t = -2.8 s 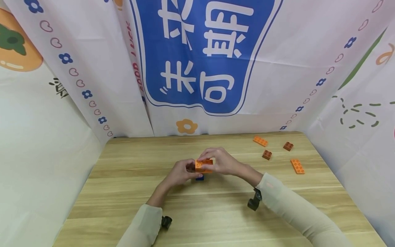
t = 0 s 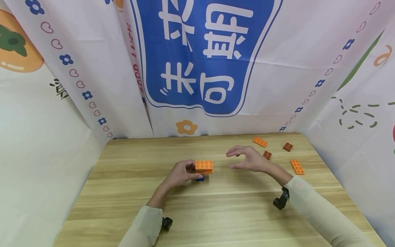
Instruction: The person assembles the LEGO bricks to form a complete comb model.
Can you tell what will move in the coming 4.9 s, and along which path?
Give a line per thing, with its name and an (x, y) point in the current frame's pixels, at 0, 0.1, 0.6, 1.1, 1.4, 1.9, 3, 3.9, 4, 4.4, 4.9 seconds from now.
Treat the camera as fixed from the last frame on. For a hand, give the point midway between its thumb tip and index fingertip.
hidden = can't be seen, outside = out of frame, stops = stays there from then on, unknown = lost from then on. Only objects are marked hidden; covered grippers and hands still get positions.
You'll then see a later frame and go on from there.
brown square LEGO brick: (267, 155) (267, 155) (267, 155) (267, 155) (267, 155) (267, 155) (265, 158) (258, 157) (257, 157) (253, 156) (246, 155)
right hand: (223, 162) (225, 162) (236, 160) (245, 158) (250, 157) (255, 157) (258, 159) (253, 157) (251, 157) (247, 156) (239, 157)

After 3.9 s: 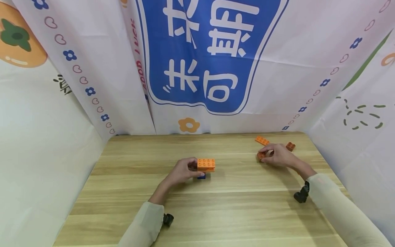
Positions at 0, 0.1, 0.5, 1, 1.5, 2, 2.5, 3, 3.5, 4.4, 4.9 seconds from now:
brown square LEGO brick: (260, 156) (260, 156) (256, 155) (248, 154) (240, 154) (231, 155) (220, 157) (211, 158) (206, 158) stops
right hand: (255, 156) (253, 156) (249, 155) (241, 155) (233, 155) (223, 156) (212, 158) (204, 159) (199, 160) stops

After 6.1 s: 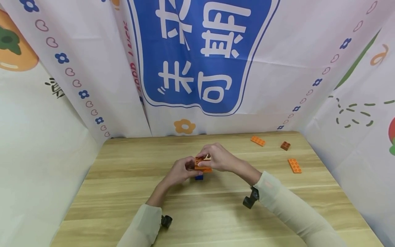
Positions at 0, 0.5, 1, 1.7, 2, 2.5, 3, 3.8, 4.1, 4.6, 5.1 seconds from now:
right hand: (191, 162) (192, 161) (199, 157) (218, 152) (226, 151) (237, 147) (246, 145) (250, 142) (249, 142) (249, 144) (248, 147)

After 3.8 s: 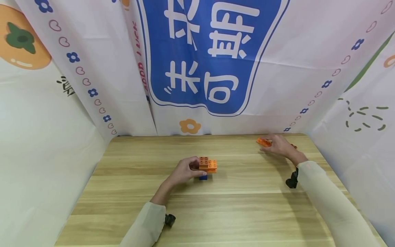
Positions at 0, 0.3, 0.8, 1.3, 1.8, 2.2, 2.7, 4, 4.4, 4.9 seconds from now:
orange 2x4 LEGO plate: (264, 143) (264, 143) (264, 145) (263, 148) (261, 149) (258, 150) (252, 148) (233, 151) (227, 154) (218, 155)
right hand: (255, 144) (255, 144) (255, 146) (253, 148) (252, 150) (248, 151) (242, 150) (222, 153) (216, 155) (208, 157)

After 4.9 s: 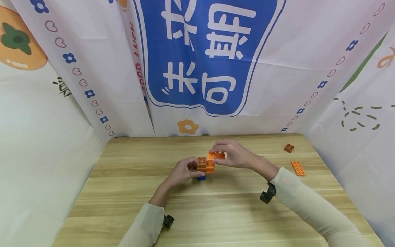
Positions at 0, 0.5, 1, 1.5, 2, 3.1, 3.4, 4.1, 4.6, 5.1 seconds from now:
orange 2x4 LEGO plate: (216, 156) (210, 158) (207, 158) stops
right hand: (206, 158) (199, 160) (196, 161) (196, 161) (195, 161) (210, 150) (217, 150) (235, 153) (248, 150) (259, 148)

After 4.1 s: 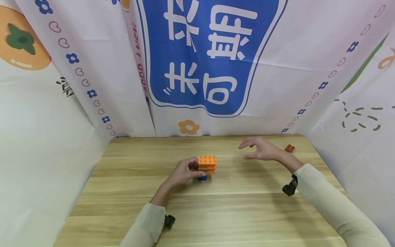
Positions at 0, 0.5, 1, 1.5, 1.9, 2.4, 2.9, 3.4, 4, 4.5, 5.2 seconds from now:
brown square LEGO brick: (290, 148) (290, 148) (290, 148) (290, 148) (290, 148) (290, 148) (290, 148) (290, 148) (286, 152) (284, 153) (279, 152)
right hand: (236, 153) (249, 150) (259, 148) (269, 146) (275, 147) (279, 147) (281, 149) (282, 150) (280, 152) (278, 154) (273, 152)

